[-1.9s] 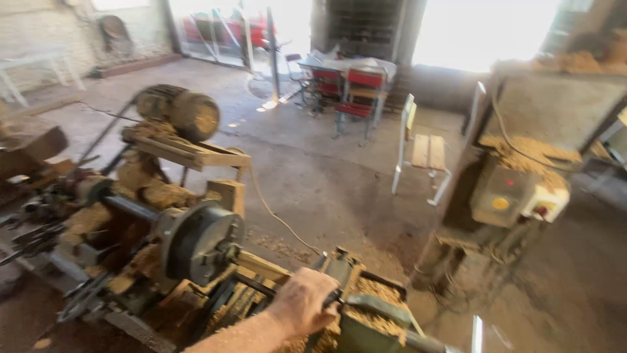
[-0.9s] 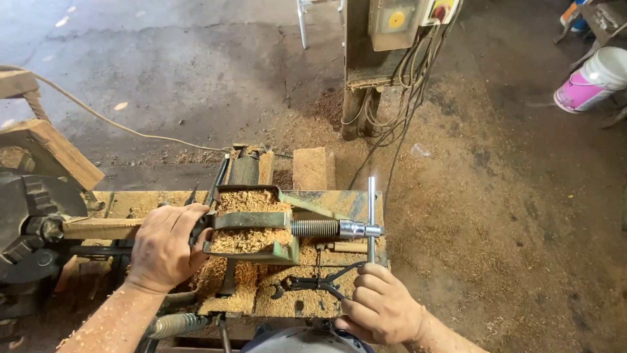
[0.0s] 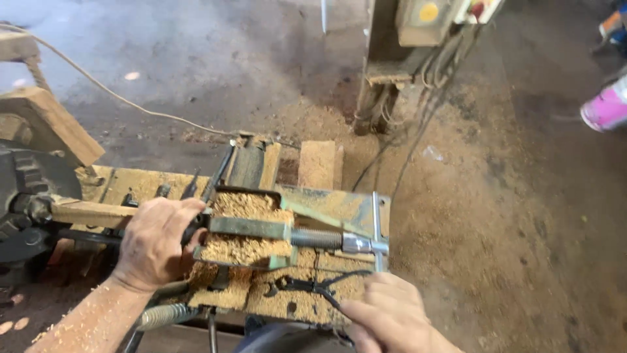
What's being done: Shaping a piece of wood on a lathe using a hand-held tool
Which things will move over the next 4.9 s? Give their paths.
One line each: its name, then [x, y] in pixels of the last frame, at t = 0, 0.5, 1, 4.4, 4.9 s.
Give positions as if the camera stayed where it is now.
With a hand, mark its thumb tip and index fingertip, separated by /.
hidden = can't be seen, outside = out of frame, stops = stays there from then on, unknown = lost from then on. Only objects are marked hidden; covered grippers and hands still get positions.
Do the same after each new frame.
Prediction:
left hand: [204, 234]/[203, 206] [195, 230]/[197, 206] [181, 237]/[190, 219] [135, 249]/[149, 249] [152, 240]/[157, 248]
right hand: [348, 316]/[343, 304] [371, 243]/[374, 229] [370, 193]/[370, 183] [413, 126]/[426, 131] [356, 142]/[377, 153]

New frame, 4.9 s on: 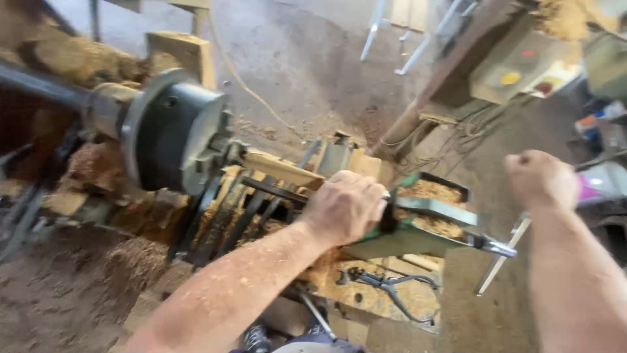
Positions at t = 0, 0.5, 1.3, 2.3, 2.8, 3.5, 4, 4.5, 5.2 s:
left hand: [380, 199]/[372, 207] [396, 191]/[384, 199] [400, 205]/[389, 205] [388, 223]/[385, 196] [402, 202]/[394, 193] [385, 230]/[383, 198] [380, 224]/[385, 194] [378, 223]/[385, 196] [381, 230]/[389, 200]
right hand: [514, 161]/[518, 173] [523, 156]/[516, 166] [528, 155]/[524, 166] [529, 156]/[521, 163] [529, 157]/[521, 165] [556, 172]/[530, 181] [517, 208]/[500, 226] [521, 215]/[504, 233] [529, 226]/[506, 234]

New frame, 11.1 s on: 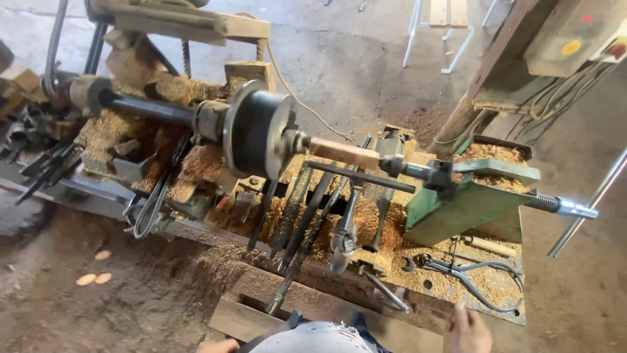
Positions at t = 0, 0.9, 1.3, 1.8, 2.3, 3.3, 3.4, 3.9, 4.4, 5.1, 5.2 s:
flat steel turning chisel: hidden [326, 259] [338, 230] [334, 239] [333, 227] [336, 224] [337, 224] [339, 224] [330, 221] [312, 221] [310, 220]
left hand: outside/[238, 350] [288, 290]/[275, 263] [337, 263]/[335, 236] [324, 267]/[332, 282] [326, 244]/[330, 259] [330, 243]/[327, 254] [330, 244]/[327, 254] [333, 244]/[328, 255] [325, 241]/[323, 253] [311, 238]/[312, 250] [309, 238]/[310, 248]
right hand: [453, 307]/[443, 320] [320, 276]/[311, 261] [331, 225]/[325, 231] [349, 238]/[356, 228] [323, 208]/[336, 205] [329, 199]/[345, 198] [330, 199]/[347, 198] [331, 197]/[351, 197] [321, 195]/[343, 196] [297, 196]/[321, 194] [295, 197]/[318, 194]

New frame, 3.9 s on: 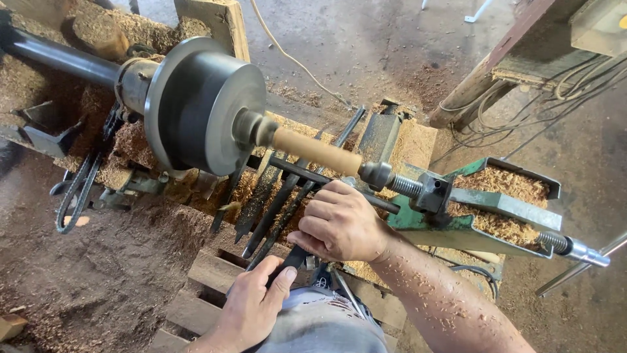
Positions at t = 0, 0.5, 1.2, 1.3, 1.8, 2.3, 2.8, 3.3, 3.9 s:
flat steel turning chisel: [298, 255] [287, 251] [266, 247] [263, 246] [248, 245] [242, 246] [240, 246] [251, 247] [266, 250]
left hand: [291, 271]/[287, 278] [282, 267]/[280, 275] [266, 262]/[268, 269] [263, 261]/[267, 266] [252, 259]/[255, 271] [247, 259]/[253, 265] [244, 258]/[252, 267] [253, 261]/[259, 264] [268, 262]/[265, 275]
right hand: [284, 235]/[314, 232] [271, 232]/[303, 231] [241, 226]/[275, 223] [238, 227]/[272, 222] [218, 227]/[252, 221] [206, 234]/[239, 222] [205, 232]/[245, 223] [219, 231]/[258, 224] [239, 232]/[275, 226]

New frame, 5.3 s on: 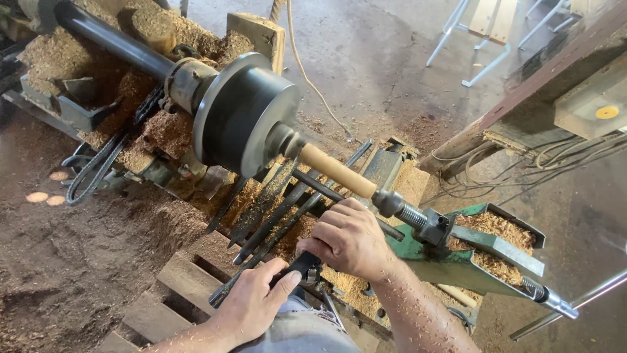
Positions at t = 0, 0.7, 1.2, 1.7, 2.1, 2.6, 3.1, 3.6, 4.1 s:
flat steel turning chisel: [306, 261] [301, 258] [288, 252] [272, 246] [262, 244] stops
left hand: [297, 274]/[285, 286] [292, 270]/[280, 282] [282, 266]/[270, 279] [269, 261]/[267, 264] [261, 260]/[262, 268] [260, 262]/[262, 266] [259, 259]/[263, 264] [259, 258]/[261, 263] [262, 257]/[261, 258]
right hand: [295, 242]/[320, 241] [292, 235]/[317, 237] [275, 232]/[300, 232] [253, 228]/[285, 226] [237, 229]/[270, 223] [228, 231]/[261, 223] [227, 228]/[262, 221] [229, 225]/[266, 222] [234, 220]/[271, 222]

